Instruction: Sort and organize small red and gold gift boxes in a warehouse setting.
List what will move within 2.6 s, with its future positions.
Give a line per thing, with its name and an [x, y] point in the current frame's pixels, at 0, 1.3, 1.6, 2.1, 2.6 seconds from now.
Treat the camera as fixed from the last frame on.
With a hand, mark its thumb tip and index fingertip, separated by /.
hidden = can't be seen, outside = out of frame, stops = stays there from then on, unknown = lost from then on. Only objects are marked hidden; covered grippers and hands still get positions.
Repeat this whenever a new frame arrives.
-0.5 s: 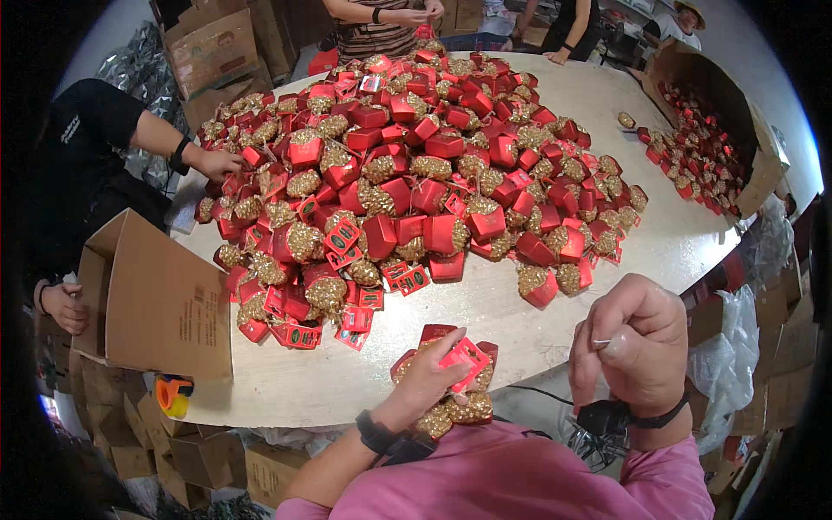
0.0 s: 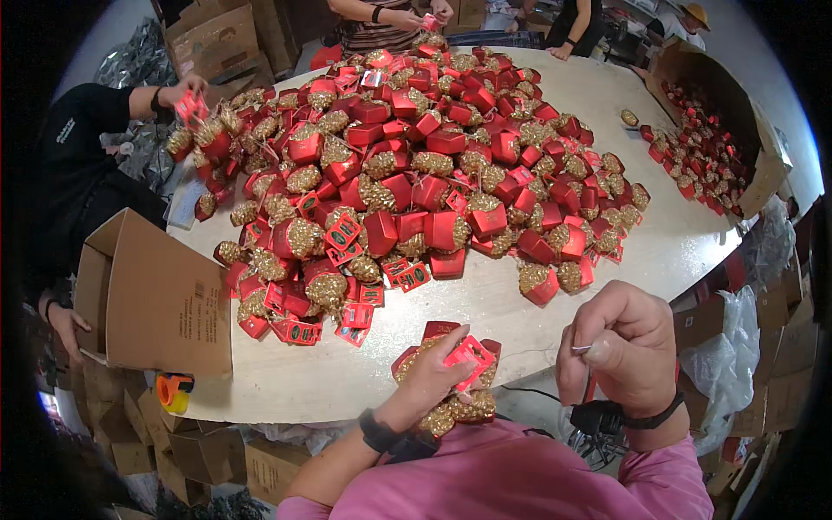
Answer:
thin string: hidden [542, 342] [522, 333] [504, 335] hidden
left hand: [475, 363]/[467, 329] [476, 360]/[469, 329] [474, 360]/[469, 328] [466, 356]/[462, 325] [462, 351]/[456, 323]

